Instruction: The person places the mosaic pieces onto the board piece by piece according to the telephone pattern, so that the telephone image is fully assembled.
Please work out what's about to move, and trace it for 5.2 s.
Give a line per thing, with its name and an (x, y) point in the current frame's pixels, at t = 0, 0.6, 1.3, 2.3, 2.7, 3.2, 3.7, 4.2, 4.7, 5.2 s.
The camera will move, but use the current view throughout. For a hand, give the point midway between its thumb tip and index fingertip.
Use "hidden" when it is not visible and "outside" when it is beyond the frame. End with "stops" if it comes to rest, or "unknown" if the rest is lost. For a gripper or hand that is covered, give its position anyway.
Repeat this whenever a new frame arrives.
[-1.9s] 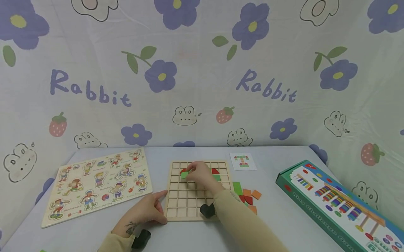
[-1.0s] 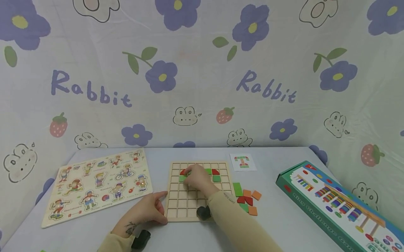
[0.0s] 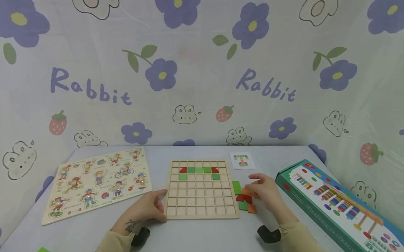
orange square tile: (256, 193) (256, 193) (255, 187) (200, 174) stops
right hand: (245, 176) (255, 188) (253, 183) (205, 170) (204, 172) (205, 168) (229, 163) (247, 180) (248, 185) (248, 184)

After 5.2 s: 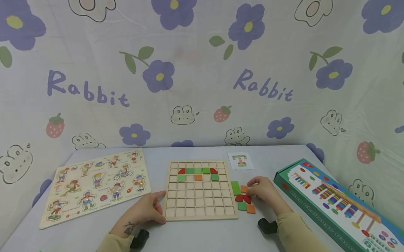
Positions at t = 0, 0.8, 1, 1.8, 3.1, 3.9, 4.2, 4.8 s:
orange square tile: (245, 189) (227, 174) (212, 177) (199, 184) stops
orange square tile: (251, 209) (251, 209) (251, 209) (251, 209) (251, 209) (251, 208) (250, 209) (228, 186)
right hand: (247, 184) (229, 172) (216, 173) (205, 178) (241, 183) (251, 202) (252, 202) (229, 182)

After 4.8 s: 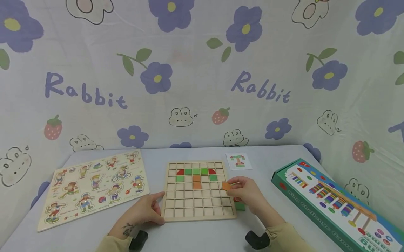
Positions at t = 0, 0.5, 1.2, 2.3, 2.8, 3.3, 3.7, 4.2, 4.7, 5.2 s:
orange square tile: (227, 186) (201, 190) (197, 193) stops
red quarter-circle tile: (245, 199) (245, 199) (245, 199) hidden (245, 198) (248, 197) (250, 193) (252, 194) (242, 181) (210, 189)
right hand: (228, 182) (205, 186) (203, 188) (230, 180) (245, 191) (247, 193) (252, 189) (250, 191) (240, 179) (212, 184)

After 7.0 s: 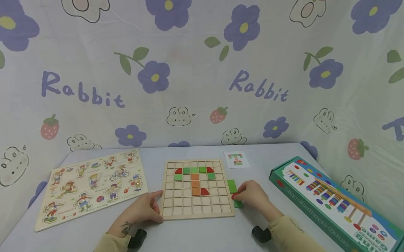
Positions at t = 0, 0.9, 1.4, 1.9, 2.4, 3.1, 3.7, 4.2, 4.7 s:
red quarter-circle tile: (235, 196) (215, 184) (187, 190) stops
green square tile: (238, 204) (238, 204) hidden hidden hidden (238, 203) (239, 204) (238, 196) (211, 192)
right hand: (238, 190) (219, 178) (193, 183) (193, 184) (195, 181) (234, 188) (241, 198) (239, 192) (216, 187)

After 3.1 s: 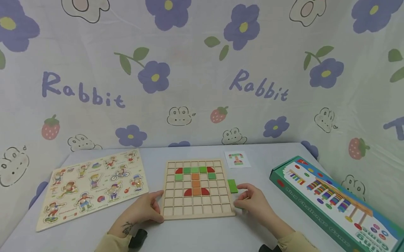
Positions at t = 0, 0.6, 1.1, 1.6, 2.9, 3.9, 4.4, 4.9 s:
green square tile: (238, 203) (239, 204) (238, 196) (212, 192) (206, 200) stops
green square tile: (232, 182) (232, 182) (232, 182) (232, 182) (232, 182) (231, 179) (221, 167) (200, 181)
right hand: (235, 188) (241, 198) (239, 191) (216, 187) (228, 168) (235, 176) (225, 165) (207, 177)

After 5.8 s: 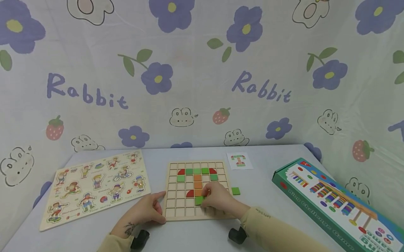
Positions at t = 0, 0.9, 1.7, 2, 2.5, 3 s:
green square tile: (235, 191) (235, 191) (236, 191) (238, 189) (221, 169) (195, 186)
right hand: (205, 195) (232, 174) (238, 186) (239, 184) (224, 167) (200, 180)

